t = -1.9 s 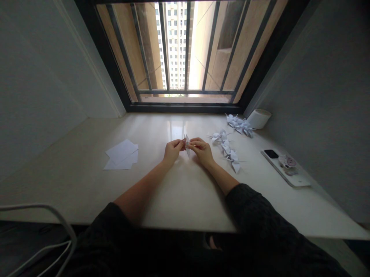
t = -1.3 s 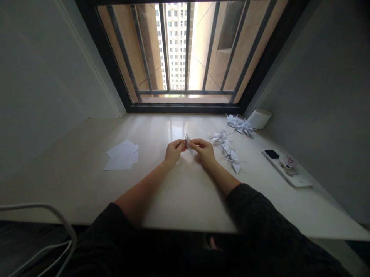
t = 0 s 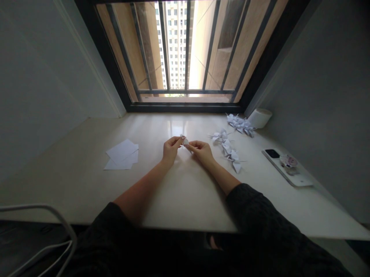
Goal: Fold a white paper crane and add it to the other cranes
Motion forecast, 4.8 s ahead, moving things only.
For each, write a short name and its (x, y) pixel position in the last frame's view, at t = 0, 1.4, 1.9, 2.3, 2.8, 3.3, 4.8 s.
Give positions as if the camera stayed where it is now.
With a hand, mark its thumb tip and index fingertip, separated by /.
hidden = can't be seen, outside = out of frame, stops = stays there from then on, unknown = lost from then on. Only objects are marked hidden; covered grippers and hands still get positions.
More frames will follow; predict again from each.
right hand: (186, 146)/(187, 146) (188, 148)/(186, 144) (189, 145)/(188, 145) (188, 145)/(187, 145) (188, 145)/(186, 142) (189, 144)/(188, 142) (188, 145)/(189, 137)

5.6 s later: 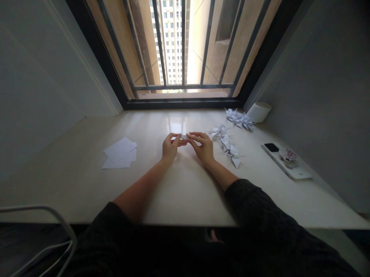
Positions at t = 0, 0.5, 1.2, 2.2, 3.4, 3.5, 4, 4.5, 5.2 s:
left hand: (182, 134)/(180, 137) (186, 136)/(185, 137) (185, 138)/(184, 135) (185, 139)/(185, 139) (186, 140)/(185, 139) (186, 140)/(185, 138) (184, 137)/(180, 130) (190, 142)/(187, 137) (191, 146)/(188, 148)

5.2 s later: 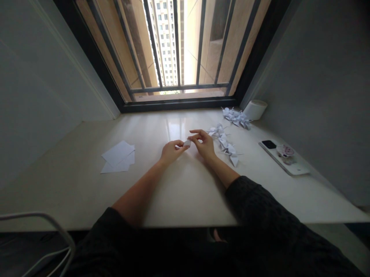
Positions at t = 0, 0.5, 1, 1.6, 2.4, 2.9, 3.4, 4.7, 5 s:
white folded paper crane: (187, 143) (186, 142) (187, 141) (184, 138) stops
left hand: (189, 146)/(186, 149) (187, 144)/(186, 147) (188, 145)/(187, 147) (185, 141)/(186, 143) (184, 139)/(185, 141) (183, 138)/(184, 139) (185, 140)/(185, 141) (184, 141)/(182, 142) (184, 141)/(182, 142)
right hand: (190, 138)/(190, 132) (190, 135)/(188, 136) (190, 135)/(189, 137) (188, 138)/(187, 137) (187, 138)/(186, 140) (188, 137)/(186, 140) (187, 138)/(188, 141) (192, 134)/(191, 140) (192, 134)/(191, 140)

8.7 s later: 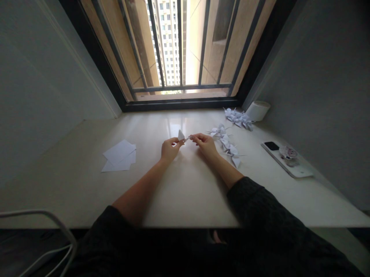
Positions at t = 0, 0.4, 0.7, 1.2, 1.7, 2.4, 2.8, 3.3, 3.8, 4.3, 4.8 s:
white folded paper crane: (182, 136) (182, 136) (183, 136) (183, 137) (184, 137) (184, 137) (185, 137) (185, 137) (187, 138) (187, 141) (186, 143)
left hand: (184, 140)/(184, 144) (184, 140)/(184, 144) (185, 139)/(185, 144) (185, 140)/(185, 145) (186, 140)/(185, 146) (186, 140)/(185, 146) (188, 141)/(187, 146) (188, 141)/(186, 146) (189, 142)/(185, 136) (184, 138)/(184, 137) (184, 138)/(185, 139)
right hand: (191, 137)/(189, 138) (192, 136)/(191, 138) (192, 136)/(192, 139) (193, 136)/(193, 138) (192, 136)/(191, 138) (195, 133)/(192, 135) (193, 135)/(191, 137) (194, 134)/(192, 131) (190, 138)/(188, 141) (186, 141)/(186, 143) (186, 142)/(186, 145)

